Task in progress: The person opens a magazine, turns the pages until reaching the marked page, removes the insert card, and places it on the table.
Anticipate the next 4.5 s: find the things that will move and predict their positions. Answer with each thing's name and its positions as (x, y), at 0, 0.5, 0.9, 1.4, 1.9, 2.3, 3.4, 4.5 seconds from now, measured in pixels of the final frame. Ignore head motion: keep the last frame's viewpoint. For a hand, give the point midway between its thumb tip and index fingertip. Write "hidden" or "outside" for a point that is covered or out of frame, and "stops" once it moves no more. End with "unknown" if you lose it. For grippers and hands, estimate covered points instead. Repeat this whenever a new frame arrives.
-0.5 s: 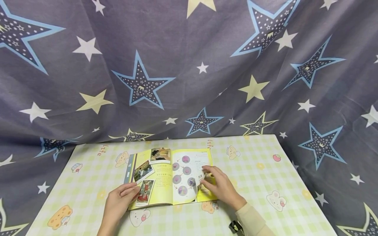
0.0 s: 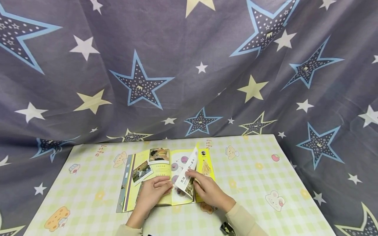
left hand: (166, 179) (163, 181) (132, 189) (121, 197) (120, 197) (120, 193) (173, 178) (120, 197)
right hand: (185, 176) (189, 177) (194, 189) (197, 193) (201, 187) (200, 177) (187, 175) (196, 191)

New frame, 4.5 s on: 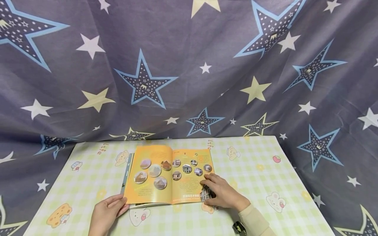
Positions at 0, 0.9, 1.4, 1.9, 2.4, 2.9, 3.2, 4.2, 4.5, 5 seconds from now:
left hand: (122, 196) (132, 186) (157, 179) (176, 174) (153, 178) (125, 188) (121, 192) (124, 186) (142, 180) (169, 178)
right hand: (197, 191) (202, 179) (195, 174) (186, 178) (192, 179) (193, 191) (193, 190) (202, 180) (200, 175) (186, 179)

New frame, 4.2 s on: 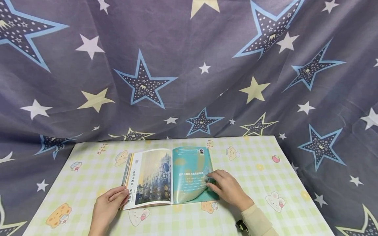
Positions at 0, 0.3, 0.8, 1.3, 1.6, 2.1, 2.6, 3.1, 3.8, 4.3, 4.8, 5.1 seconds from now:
left hand: (124, 186) (141, 180) (168, 178) (158, 180) (137, 184) (123, 192) (120, 193) (119, 190) (140, 180) (162, 177) (170, 181) (160, 182)
right hand: (201, 179) (199, 175) (185, 179) (186, 179) (187, 185) (187, 190) (190, 192) (200, 182) (196, 173) (187, 175) (182, 177) (184, 177)

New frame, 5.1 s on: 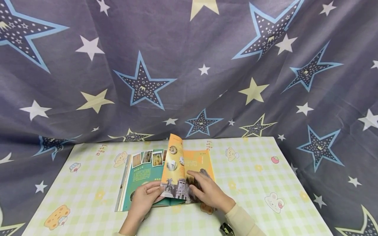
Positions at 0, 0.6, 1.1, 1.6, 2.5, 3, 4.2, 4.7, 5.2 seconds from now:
left hand: (160, 183) (128, 190) (120, 193) (119, 190) (148, 179) (164, 177) (128, 189) (119, 194) (119, 191)
right hand: (183, 178) (183, 192) (184, 193) (194, 190) (192, 173) (181, 178) (182, 192) (183, 193) (191, 195)

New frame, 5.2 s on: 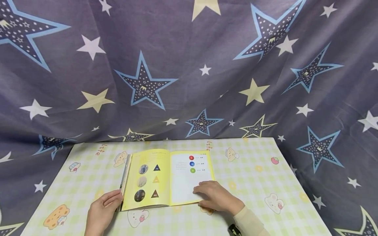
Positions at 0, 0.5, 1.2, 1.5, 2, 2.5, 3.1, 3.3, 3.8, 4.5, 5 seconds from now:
left hand: (119, 191) (126, 185) (154, 178) (166, 180) (157, 182) (126, 191) (120, 194) (119, 193) (117, 187) (132, 182) (154, 179)
right hand: (191, 196) (199, 182) (188, 174) (180, 178) (181, 178) (181, 192) (181, 193) (182, 195) (195, 189) (197, 173) (187, 176)

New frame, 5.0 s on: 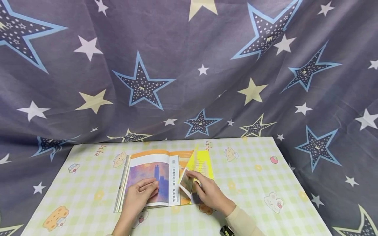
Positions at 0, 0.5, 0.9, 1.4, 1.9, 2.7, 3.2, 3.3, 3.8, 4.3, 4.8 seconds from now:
left hand: (153, 179) (169, 183) (153, 185) (125, 191) (118, 194) (116, 189) (134, 181) (140, 180) (162, 180) (164, 183) (137, 187)
right hand: (186, 176) (180, 181) (185, 178) (182, 192) (182, 194) (196, 186) (197, 171) (194, 170) (182, 176) (179, 179) (182, 183)

